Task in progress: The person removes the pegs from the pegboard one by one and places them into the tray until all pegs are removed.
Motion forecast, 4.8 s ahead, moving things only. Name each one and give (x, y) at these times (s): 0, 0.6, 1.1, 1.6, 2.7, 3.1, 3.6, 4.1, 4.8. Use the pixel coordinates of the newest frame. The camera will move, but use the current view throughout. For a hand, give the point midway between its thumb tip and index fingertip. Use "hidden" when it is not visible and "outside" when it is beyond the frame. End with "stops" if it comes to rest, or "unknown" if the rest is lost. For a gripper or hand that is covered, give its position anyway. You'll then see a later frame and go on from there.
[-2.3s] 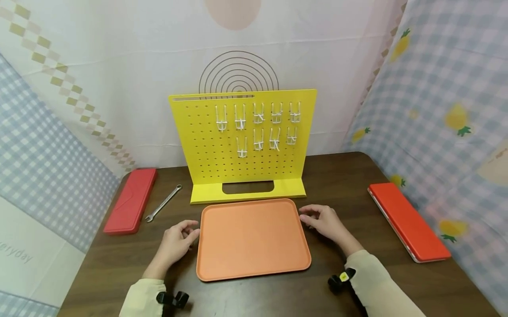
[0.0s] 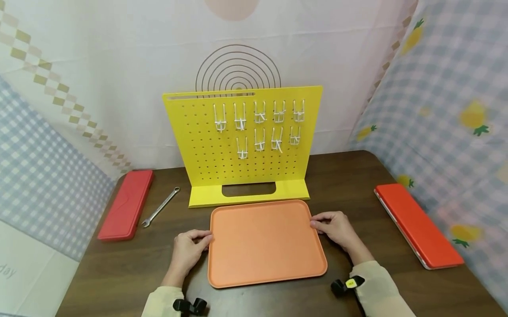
white wire peg hook: (298, 112) (298, 112) (298, 112) (298, 113) (302, 122) (302, 150) (297, 184) (279, 204) (236, 217)
right hand: (311, 222) (309, 193) (304, 132) (297, 115) (303, 121) (306, 151) (301, 185) (283, 199) (237, 210)

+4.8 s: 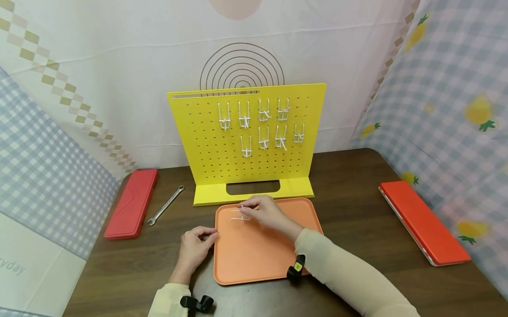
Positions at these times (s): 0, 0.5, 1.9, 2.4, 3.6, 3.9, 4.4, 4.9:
right hand: (242, 208) (235, 209) (235, 209) (251, 198) (301, 140) stops

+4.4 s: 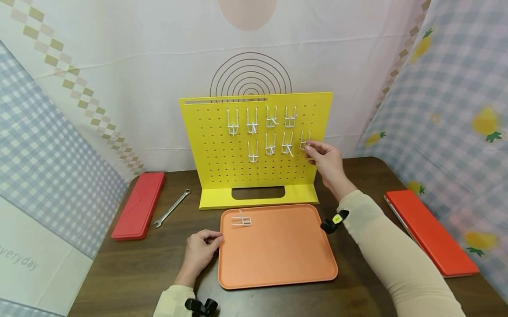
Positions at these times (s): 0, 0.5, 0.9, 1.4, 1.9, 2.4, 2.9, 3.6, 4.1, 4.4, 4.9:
white wire peg hook: (305, 142) (305, 142) (305, 142) (305, 142) (305, 142) (306, 141) (306, 147) (279, 196) (254, 223) (243, 238) (243, 245)
right hand: (307, 144) (308, 144) (308, 144) (309, 143) (308, 144) (309, 145) (312, 152) (287, 200) (258, 221) (246, 233) (243, 238)

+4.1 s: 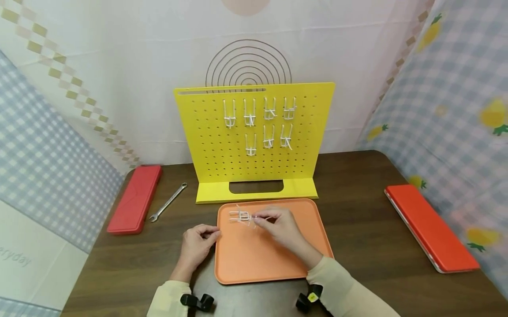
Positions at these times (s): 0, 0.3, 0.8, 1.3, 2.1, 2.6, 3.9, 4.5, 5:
white wire peg hook: (252, 219) (240, 234) (241, 241) stops
right hand: (255, 217) (243, 229) (241, 234) (238, 232) (238, 233) (241, 231) (303, 121) (295, 109) (293, 109)

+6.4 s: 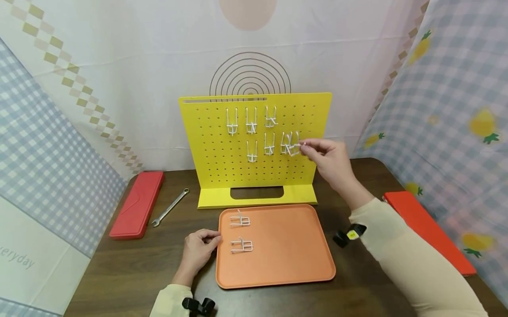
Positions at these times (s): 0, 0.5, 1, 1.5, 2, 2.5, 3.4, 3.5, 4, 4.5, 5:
white wire peg hook: (294, 145) (278, 227) (247, 264) (243, 269) stops
right hand: (302, 146) (285, 223) (250, 258) (243, 262) (241, 263) (240, 263) (240, 263) (241, 261) (244, 240) stops

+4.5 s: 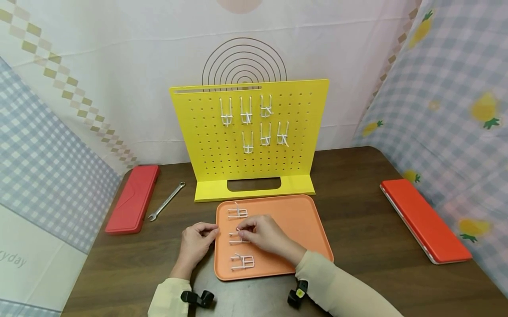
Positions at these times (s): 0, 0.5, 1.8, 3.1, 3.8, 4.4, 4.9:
white wire peg hook: (283, 135) (283, 135) (283, 135) (282, 135) (284, 139) (276, 169) (265, 207)
right hand: (239, 232) (239, 231) (276, 179) (283, 144) (288, 144) (285, 168) (269, 194)

